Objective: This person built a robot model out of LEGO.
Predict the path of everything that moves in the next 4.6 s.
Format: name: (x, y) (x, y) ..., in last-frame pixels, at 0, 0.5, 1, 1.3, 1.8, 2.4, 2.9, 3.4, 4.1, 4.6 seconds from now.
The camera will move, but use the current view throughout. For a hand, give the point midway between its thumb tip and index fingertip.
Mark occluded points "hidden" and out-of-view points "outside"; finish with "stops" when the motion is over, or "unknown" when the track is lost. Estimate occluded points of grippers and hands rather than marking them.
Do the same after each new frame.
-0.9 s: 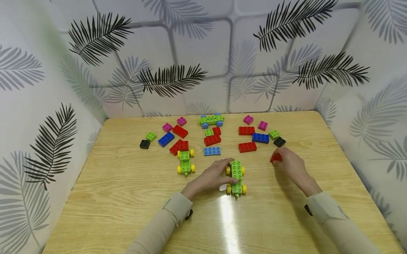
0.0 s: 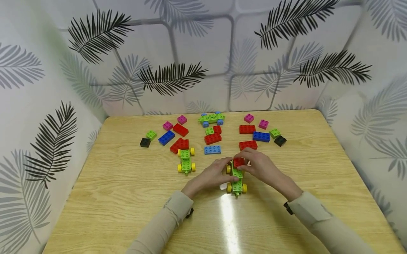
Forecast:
green wheeled LEGO base with yellow wheels: (237, 179) (237, 179) (237, 180) (237, 179) (237, 180) (237, 180) (240, 180) (244, 174) (246, 162) (245, 161)
small red square brick: (238, 162) (237, 162) (237, 162) (237, 162) (237, 162) (237, 162) (240, 162) (244, 157) (245, 145) (245, 146)
left hand: (235, 164) (235, 164) (235, 166) (235, 166) (235, 166) (235, 165) (232, 166) (220, 155) (216, 151) (216, 152)
right hand: (235, 161) (234, 161) (233, 160) (233, 161) (234, 161) (234, 161) (236, 161) (240, 155) (241, 144) (245, 137)

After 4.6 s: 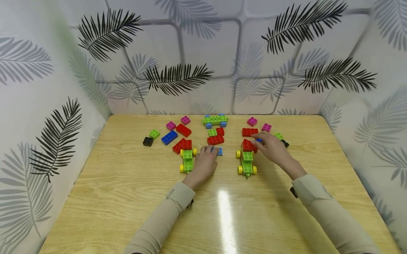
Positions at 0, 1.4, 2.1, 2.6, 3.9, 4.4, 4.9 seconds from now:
light blue flat plate: (216, 151) (217, 170) (219, 175) (218, 178) (215, 183) stops
red 2x4 brick: (254, 148) (255, 145) (255, 145) (233, 172) (226, 182) stops
left hand: (218, 153) (216, 166) (218, 171) (217, 173) (217, 179) stops
right hand: (248, 139) (250, 144) (250, 144) (229, 169) (224, 177) stops

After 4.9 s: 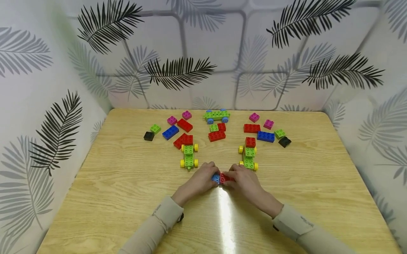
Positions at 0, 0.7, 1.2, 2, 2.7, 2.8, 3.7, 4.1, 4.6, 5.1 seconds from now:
red 2x4 brick: (180, 141) (180, 141) (179, 141) (177, 136) (196, 162) (203, 172) (212, 178) stops
left hand: (219, 176) (188, 140) (185, 135) (181, 134) (203, 158) (210, 166) (218, 174) stops

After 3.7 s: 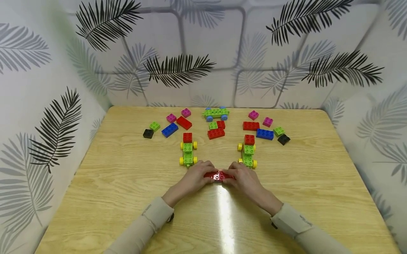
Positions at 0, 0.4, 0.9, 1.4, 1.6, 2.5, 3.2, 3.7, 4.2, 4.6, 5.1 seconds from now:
red 2x4 brick: (211, 176) (210, 176) (211, 175) (212, 176) (212, 176) (208, 176) (210, 176) (211, 163) (199, 148) stops
green yellow-wheeled base topped with a red brick: (188, 152) (188, 152) (188, 152) (188, 152) (188, 152) (188, 152) (189, 156) (191, 160) (192, 165) stops
left hand: (217, 172) (216, 171) (217, 172) (217, 172) (216, 172) (188, 132) (194, 139) (197, 142) (199, 146) stops
right hand: (223, 173) (222, 172) (222, 173) (223, 173) (222, 172) (212, 172) (213, 173) (212, 161) (203, 147) (201, 147) (200, 147)

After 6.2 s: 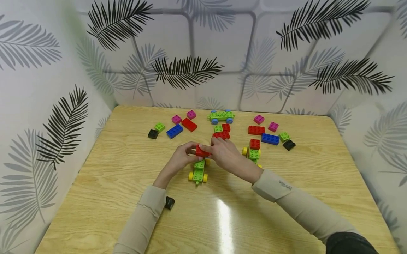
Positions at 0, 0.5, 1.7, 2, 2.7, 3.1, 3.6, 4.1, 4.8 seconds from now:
green wheeled LEGO base with yellow wheels: (254, 158) (254, 158) (242, 169) (239, 168) (235, 169) stops
small red square brick: (255, 144) (255, 144) (241, 151) (240, 151) stops
red 2x4 brick: (203, 151) (203, 151) (207, 147) (208, 147) (213, 147) stops
green yellow-wheeled base topped with a red brick: (199, 169) (199, 169) (202, 166) (203, 166) (208, 166) stops
left hand: (204, 150) (204, 149) (205, 147) (206, 146) (210, 146) stops
right hand: (205, 151) (205, 151) (239, 147) (238, 145) (235, 146) stops

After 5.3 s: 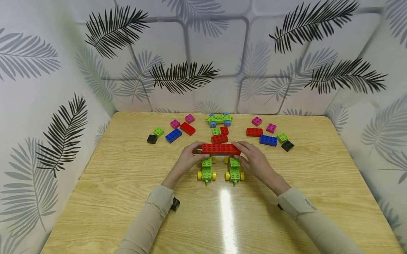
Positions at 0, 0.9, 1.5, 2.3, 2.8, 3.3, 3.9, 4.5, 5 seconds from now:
small black square brick: (287, 146) (287, 146) (287, 146) (287, 146) (257, 144) (242, 149) stops
left hand: (210, 147) (209, 148) (216, 146) (220, 149) (221, 149) unknown
right hand: (232, 148) (239, 144) (283, 140) (283, 146) (255, 144) (241, 150) (240, 150) (240, 151) (237, 150)

